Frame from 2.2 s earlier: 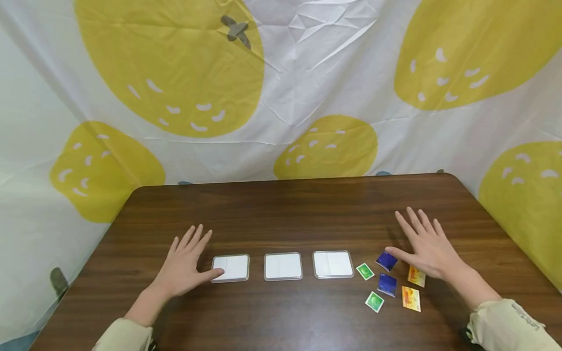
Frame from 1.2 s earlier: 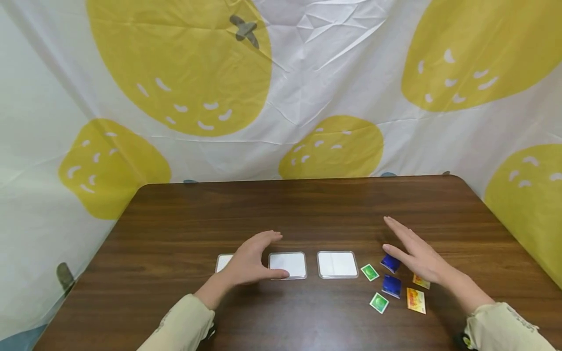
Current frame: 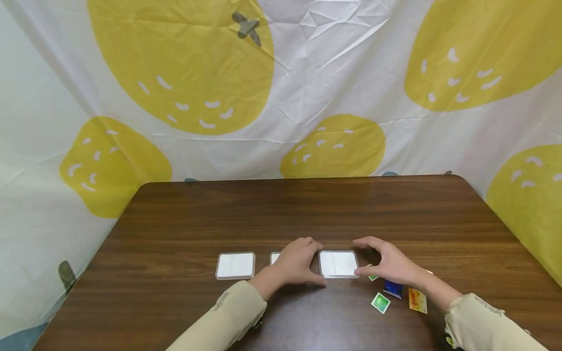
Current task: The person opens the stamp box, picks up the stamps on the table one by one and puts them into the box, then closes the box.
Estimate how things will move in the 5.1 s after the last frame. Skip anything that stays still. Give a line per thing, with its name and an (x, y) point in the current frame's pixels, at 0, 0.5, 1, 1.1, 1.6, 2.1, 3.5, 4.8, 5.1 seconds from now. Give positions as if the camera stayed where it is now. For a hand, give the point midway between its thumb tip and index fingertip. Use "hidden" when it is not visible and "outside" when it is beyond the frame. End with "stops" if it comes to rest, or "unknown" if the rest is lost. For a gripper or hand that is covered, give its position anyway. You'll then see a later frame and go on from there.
clear plastic box lid: (339, 263) (338, 263) (339, 263) (339, 263) (338, 261) (338, 261) (335, 229) stops
left hand: (325, 259) (325, 258) (325, 260) (325, 260) (325, 260) (324, 260) (319, 261) (304, 257) (287, 259)
right hand: (352, 253) (347, 258) (345, 261) (345, 261) (344, 259) (345, 258) (343, 228) (340, 226) (320, 239)

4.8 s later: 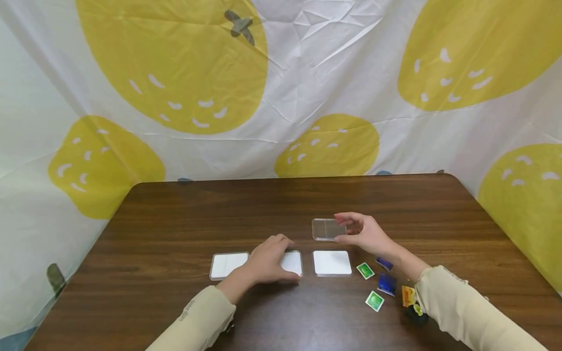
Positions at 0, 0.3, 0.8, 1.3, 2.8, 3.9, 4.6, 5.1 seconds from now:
clear plastic box lid: (291, 262) (291, 262) (291, 262) (284, 264) (284, 236) (281, 230) (286, 230) (286, 230)
left hand: (299, 257) (282, 259) (274, 261) (274, 262) (272, 262) (272, 262) (269, 261) (234, 258)
right hand: (334, 226) (315, 239) (300, 253) (299, 259) (297, 233) (294, 226) (290, 231) (276, 253)

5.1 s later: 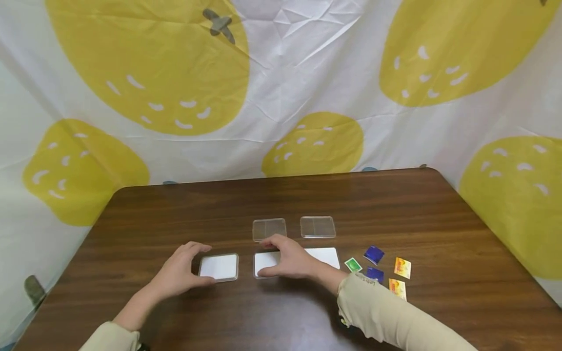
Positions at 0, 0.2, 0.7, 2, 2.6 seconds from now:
clear plastic box lid: (219, 267) (219, 267) (220, 269) (222, 258) (230, 235)
left hand: (223, 259) (214, 265) stops
right hand: (264, 253) (256, 255) (242, 259) (241, 251) (246, 231)

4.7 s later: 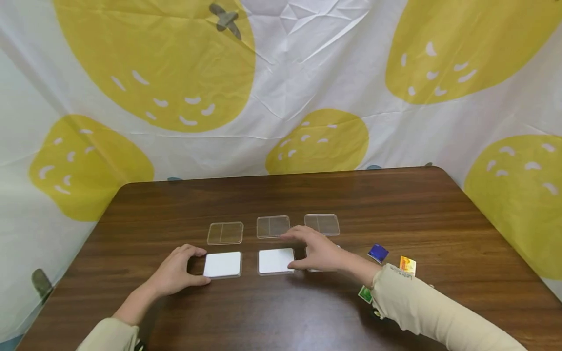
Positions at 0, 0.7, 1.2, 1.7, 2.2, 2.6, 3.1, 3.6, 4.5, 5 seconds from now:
green stamp: (357, 263) (357, 263) (357, 263) (357, 263) (357, 264) (356, 263) (356, 264) (355, 264) (354, 258) (339, 255)
left hand: (216, 261) (248, 252) (293, 252) (309, 252) stops
right hand: (288, 247) (346, 257) (361, 254) (356, 254) (354, 255) (355, 257) (356, 258) (356, 255) (354, 249) (342, 248)

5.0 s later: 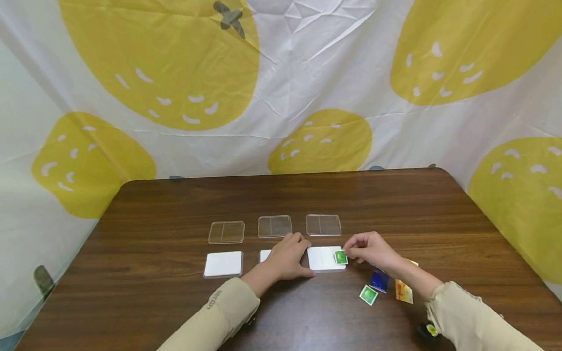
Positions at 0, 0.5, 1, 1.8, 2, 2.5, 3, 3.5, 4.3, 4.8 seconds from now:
right hand: (344, 249) (338, 247) (339, 247) (339, 248) (339, 247) (351, 250) (369, 282) (367, 288) stops

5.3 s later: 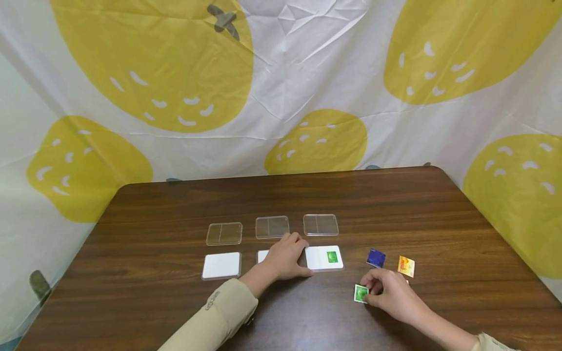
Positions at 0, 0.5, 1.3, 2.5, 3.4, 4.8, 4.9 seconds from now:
green stamp: (361, 293) (360, 291) (350, 277) (314, 256) stops
left hand: (312, 255) (311, 254) (310, 254) (310, 255) (310, 255) (264, 258) (263, 257)
right hand: (362, 287) (360, 281) (355, 269) (319, 246) (317, 245) (360, 254) (364, 255)

